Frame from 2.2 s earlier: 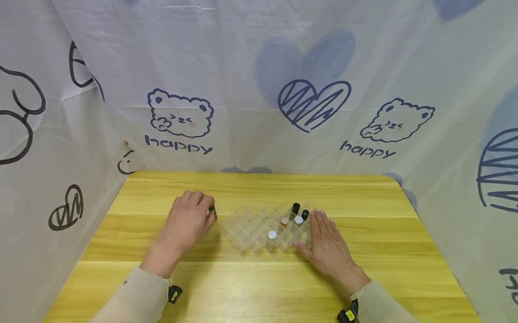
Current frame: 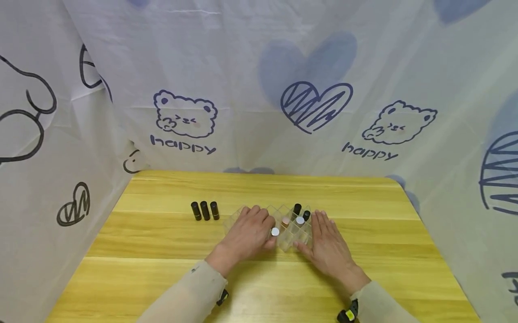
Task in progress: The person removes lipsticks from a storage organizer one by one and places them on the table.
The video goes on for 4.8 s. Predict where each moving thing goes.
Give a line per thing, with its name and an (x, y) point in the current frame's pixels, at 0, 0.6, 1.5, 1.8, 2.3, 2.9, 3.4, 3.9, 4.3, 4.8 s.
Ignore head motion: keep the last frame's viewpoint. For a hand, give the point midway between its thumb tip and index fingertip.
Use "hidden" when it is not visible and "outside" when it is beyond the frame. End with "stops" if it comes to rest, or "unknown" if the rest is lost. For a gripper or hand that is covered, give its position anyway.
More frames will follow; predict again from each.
silver-capped lipstick with amber base: (275, 233) (276, 232) (265, 218) (259, 215) (243, 214) (224, 213) (199, 214) (185, 214) stops
left hand: (270, 228) (271, 226) (261, 215) (255, 212) (240, 211) (222, 211) (200, 214) (186, 212) stops

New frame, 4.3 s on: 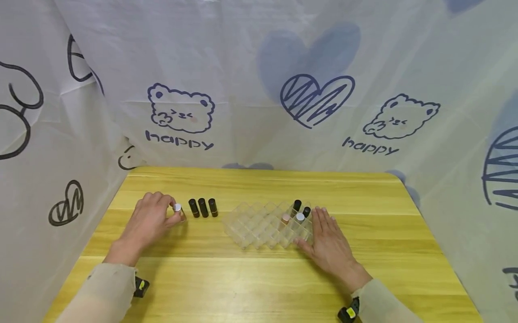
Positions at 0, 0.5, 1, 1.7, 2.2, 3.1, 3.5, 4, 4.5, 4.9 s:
left hand: (182, 210) (181, 207) (182, 205) (183, 206) (184, 205) (184, 197) (196, 194) (235, 202) (261, 209) (274, 212)

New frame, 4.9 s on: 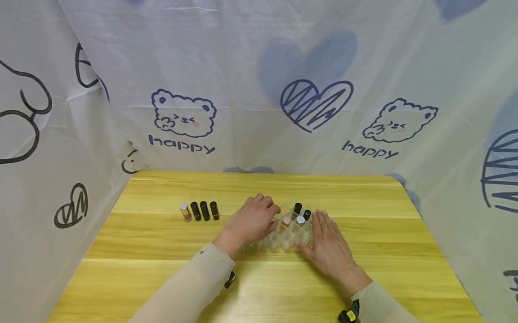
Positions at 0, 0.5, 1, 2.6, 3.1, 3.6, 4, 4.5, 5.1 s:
orange lipstick with pink-gold top: (285, 224) (285, 224) (286, 222) (288, 217) (289, 215) (279, 209) (267, 208) (252, 208) (229, 207)
left hand: (275, 214) (281, 215) (283, 217) (285, 212) (285, 209) (275, 205) (264, 204) (249, 203) (228, 204)

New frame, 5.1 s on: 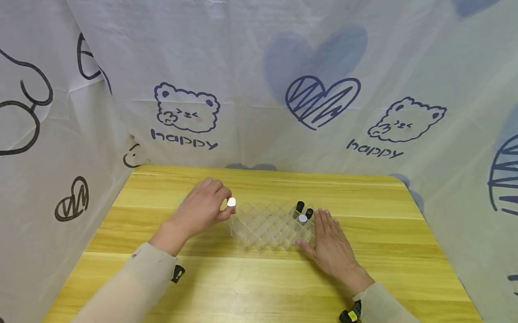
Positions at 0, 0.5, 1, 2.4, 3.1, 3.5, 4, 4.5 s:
orange lipstick with pink-gold top: (231, 205) (215, 209) (213, 217) (215, 220) stops
left hand: (230, 202) (214, 208) (211, 213) (213, 214) (213, 213) (213, 213) (216, 209) (230, 206)

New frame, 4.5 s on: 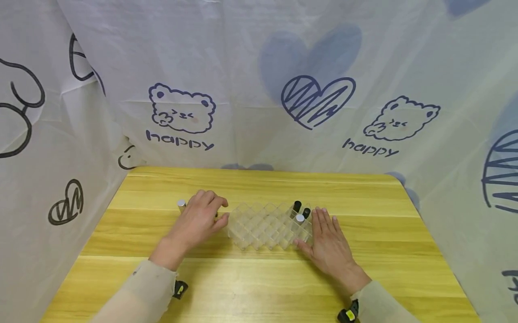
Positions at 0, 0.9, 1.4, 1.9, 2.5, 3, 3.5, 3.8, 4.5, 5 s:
left hand: (227, 207) (266, 205) (280, 207) (295, 211) stops

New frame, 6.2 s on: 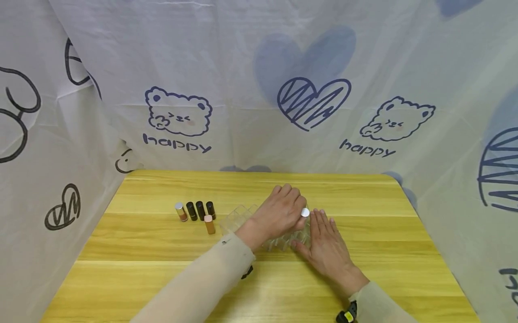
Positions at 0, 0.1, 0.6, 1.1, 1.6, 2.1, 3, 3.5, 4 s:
silver lipstick with round top: (304, 214) (304, 213) (295, 209) (280, 205) (264, 202) (244, 199) (195, 203) (190, 213) (194, 221)
left hand: (297, 207) (296, 207) (288, 205) (275, 200) (259, 198) (239, 195) (193, 199) (189, 209) (193, 216)

